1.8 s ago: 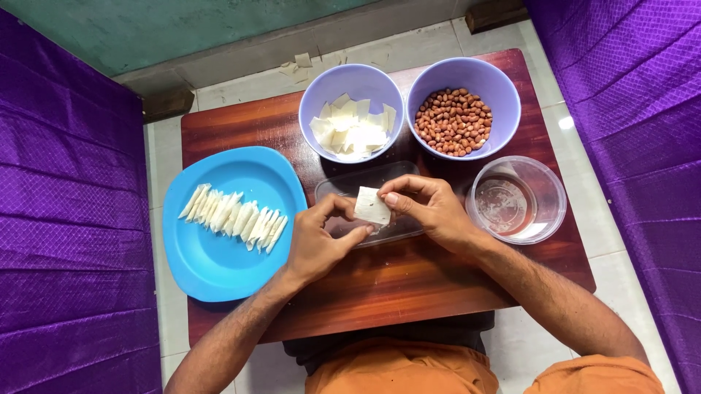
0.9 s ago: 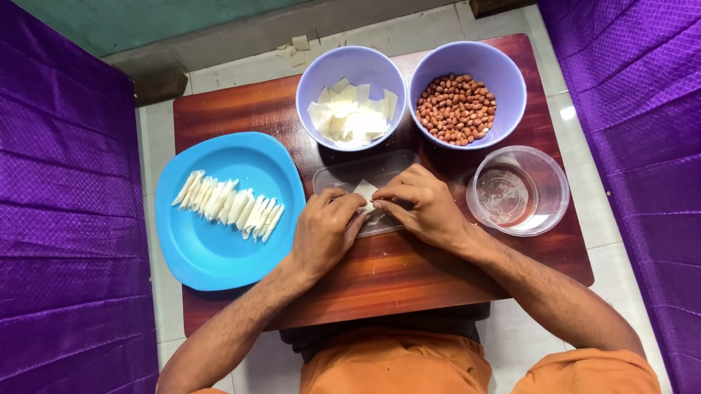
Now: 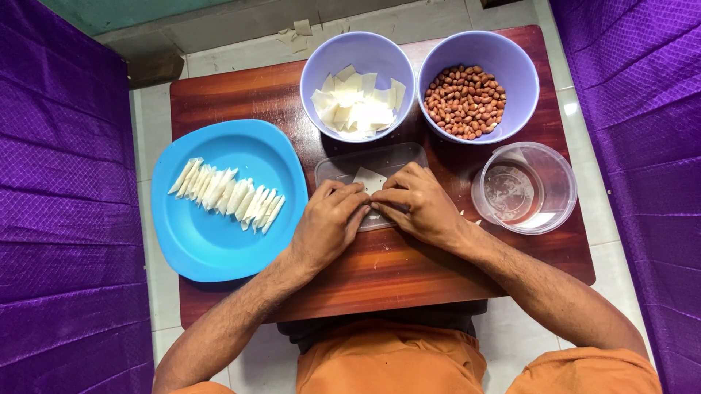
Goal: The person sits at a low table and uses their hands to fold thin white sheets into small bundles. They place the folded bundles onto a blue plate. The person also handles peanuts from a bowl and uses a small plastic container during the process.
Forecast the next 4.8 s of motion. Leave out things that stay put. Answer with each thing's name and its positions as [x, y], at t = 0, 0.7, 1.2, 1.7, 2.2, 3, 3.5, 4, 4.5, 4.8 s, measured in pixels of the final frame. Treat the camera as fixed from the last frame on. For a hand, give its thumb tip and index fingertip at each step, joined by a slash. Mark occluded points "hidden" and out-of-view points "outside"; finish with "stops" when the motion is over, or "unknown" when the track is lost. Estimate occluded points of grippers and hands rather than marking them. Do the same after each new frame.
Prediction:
left hand: [367, 206]/[368, 199] [364, 201]/[366, 201] [358, 204]/[364, 199] [364, 202]/[363, 200] [362, 200]/[361, 200] [361, 198]/[361, 201] [360, 198]/[360, 198] [358, 199]/[358, 195] [358, 195]/[356, 193] [355, 197]/[352, 196]

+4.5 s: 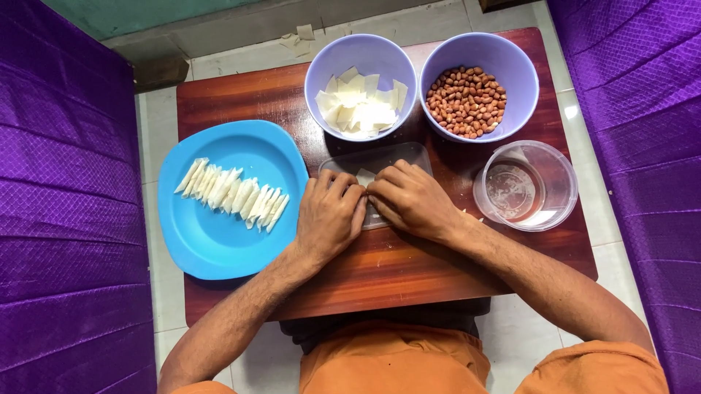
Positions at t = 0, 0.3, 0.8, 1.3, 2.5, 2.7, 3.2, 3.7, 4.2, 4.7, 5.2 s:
left hand: [363, 194]/[361, 192] [360, 195]/[358, 194] [361, 194]/[358, 193] [360, 194]/[359, 190] [360, 189]/[359, 187] [359, 189]/[357, 182] [359, 187]/[358, 182] [356, 184]/[358, 183] [356, 182]/[360, 179] [380, 193]/[377, 187] [373, 189]/[376, 178]
right hand: [374, 196]/[372, 190] [373, 196]/[373, 191] [374, 193]/[370, 187] [373, 193]/[373, 189] [372, 190]/[373, 185] [372, 186]/[370, 181] [370, 187]/[373, 181] [370, 186]/[372, 179] [369, 182]/[375, 180] [383, 176]/[385, 173] [383, 185]/[381, 180]

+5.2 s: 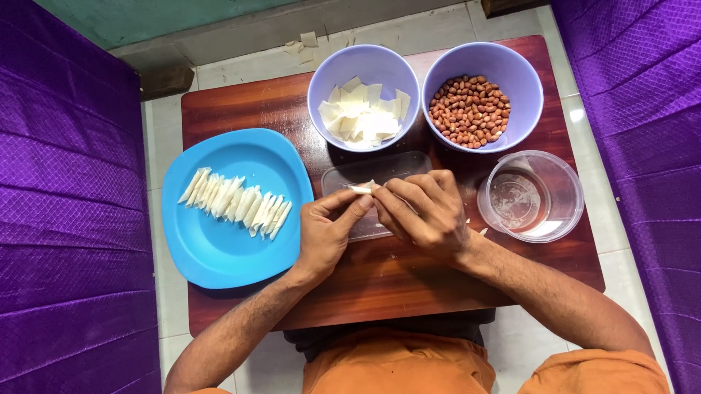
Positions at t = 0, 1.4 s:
thin white pastry sheet: [365, 188] [369, 206]
left hand: [370, 197]/[373, 186] [368, 209]/[372, 208]
right hand: [380, 193]/[377, 189] [526, 188]/[526, 181]

